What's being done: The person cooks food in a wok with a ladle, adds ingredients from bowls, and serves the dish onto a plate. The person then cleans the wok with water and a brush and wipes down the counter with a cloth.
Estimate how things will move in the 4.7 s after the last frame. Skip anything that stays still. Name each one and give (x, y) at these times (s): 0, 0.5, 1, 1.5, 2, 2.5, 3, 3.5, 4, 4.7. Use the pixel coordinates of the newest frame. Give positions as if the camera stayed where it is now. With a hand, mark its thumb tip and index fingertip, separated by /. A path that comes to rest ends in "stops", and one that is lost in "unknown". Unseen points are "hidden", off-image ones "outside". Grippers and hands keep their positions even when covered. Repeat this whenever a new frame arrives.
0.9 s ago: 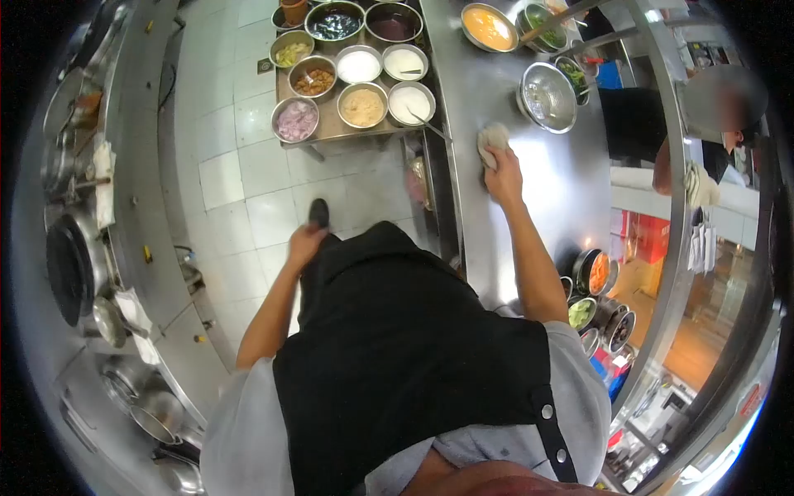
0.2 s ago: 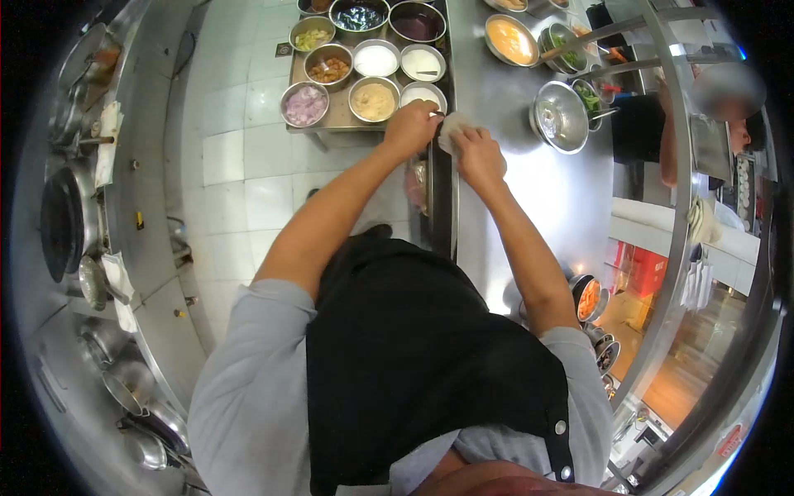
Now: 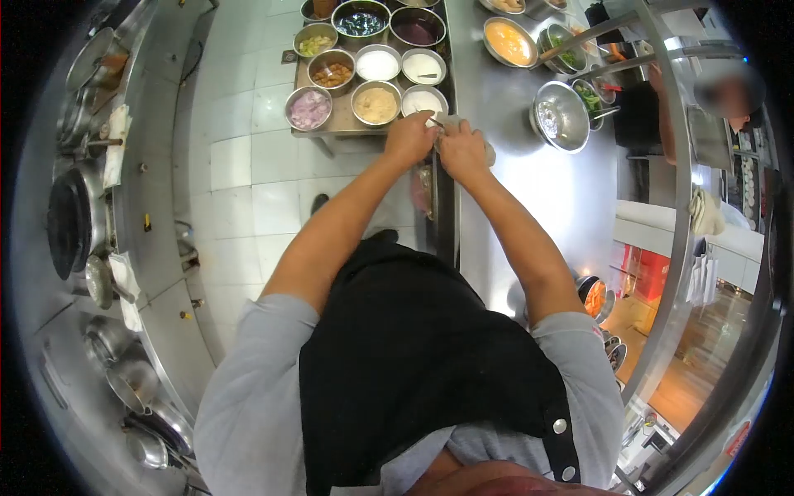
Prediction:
beige cleaning cloth: (464, 136) (447, 215) (442, 317) (501, 277) (462, 337) (486, 289) (535, 168) (516, 269) (510, 278) (510, 278)
left hand: (437, 129)/(431, 115) (344, 208)/(339, 194) (226, 301)/(224, 299) (234, 248)/(236, 243) (249, 269)/(247, 263) (297, 263)/(296, 250) (245, 326)/(243, 327) (259, 266)/(260, 273) (198, 287)/(209, 291) (204, 214)/(207, 196)
right hand: (445, 145)/(446, 141) (444, 233)/(441, 214) (438, 328)/(444, 319) (490, 269)/(511, 263) (437, 358)/(454, 343) (458, 296)/(484, 288) (515, 165)/(537, 158) (514, 267)/(530, 260) (403, 325)/(409, 320) (414, 306)/(421, 300)

